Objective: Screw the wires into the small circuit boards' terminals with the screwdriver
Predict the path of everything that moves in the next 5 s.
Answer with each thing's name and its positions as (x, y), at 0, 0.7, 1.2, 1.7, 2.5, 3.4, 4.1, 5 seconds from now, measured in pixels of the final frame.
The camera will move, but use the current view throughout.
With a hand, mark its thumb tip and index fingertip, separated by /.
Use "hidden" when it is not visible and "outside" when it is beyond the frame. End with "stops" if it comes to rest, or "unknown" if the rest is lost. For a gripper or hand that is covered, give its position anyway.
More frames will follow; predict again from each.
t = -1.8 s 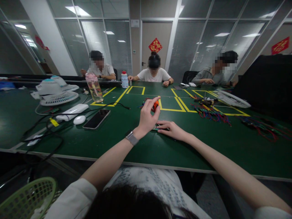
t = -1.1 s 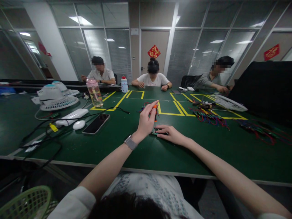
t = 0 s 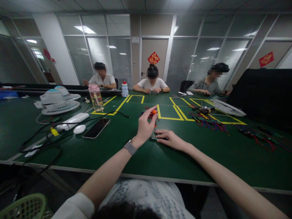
left hand: (157, 114)/(158, 108) (159, 115)/(160, 111) (154, 114)/(156, 108) (151, 112)/(155, 107) (154, 113)/(156, 108) (152, 113)/(158, 108) (152, 113)/(156, 106) (157, 115)/(159, 109)

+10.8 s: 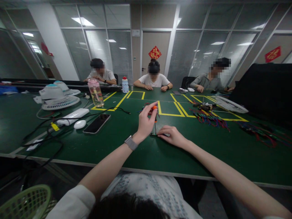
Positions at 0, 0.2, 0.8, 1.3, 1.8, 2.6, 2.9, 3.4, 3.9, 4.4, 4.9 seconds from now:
orange and black screwdriver: (155, 115) (154, 115) (146, 109) (147, 127) (148, 128) (148, 129) (148, 128) (149, 127) (153, 131) stops
small circuit board with screw terminals: (157, 134) (157, 134) (157, 135) (156, 135) (155, 135) (156, 133) (156, 134) (158, 133) (165, 136) (174, 132) (174, 128)
short thin wire: hidden hidden hidden hidden hidden (160, 132) (170, 122) (185, 121) (185, 121) (183, 119) (176, 124)
left hand: (156, 109)/(158, 103) (158, 110)/(158, 104) (147, 105)/(149, 100) (153, 136)/(153, 133) (151, 136)/(151, 134) (152, 136)/(152, 135) (151, 134)/(152, 132) (156, 132)/(156, 128) (164, 136)/(162, 135) (173, 137)/(173, 134) (173, 136)/(174, 134)
right hand: (159, 136)/(156, 137) (158, 136)/(156, 137) (159, 136)/(156, 135) (157, 136)/(155, 137) (157, 135)/(156, 137) (159, 132)/(158, 135) (169, 122)/(169, 124) (184, 120)/(184, 122) (184, 121)/(183, 122) (181, 120)/(181, 120) (176, 124)/(176, 125)

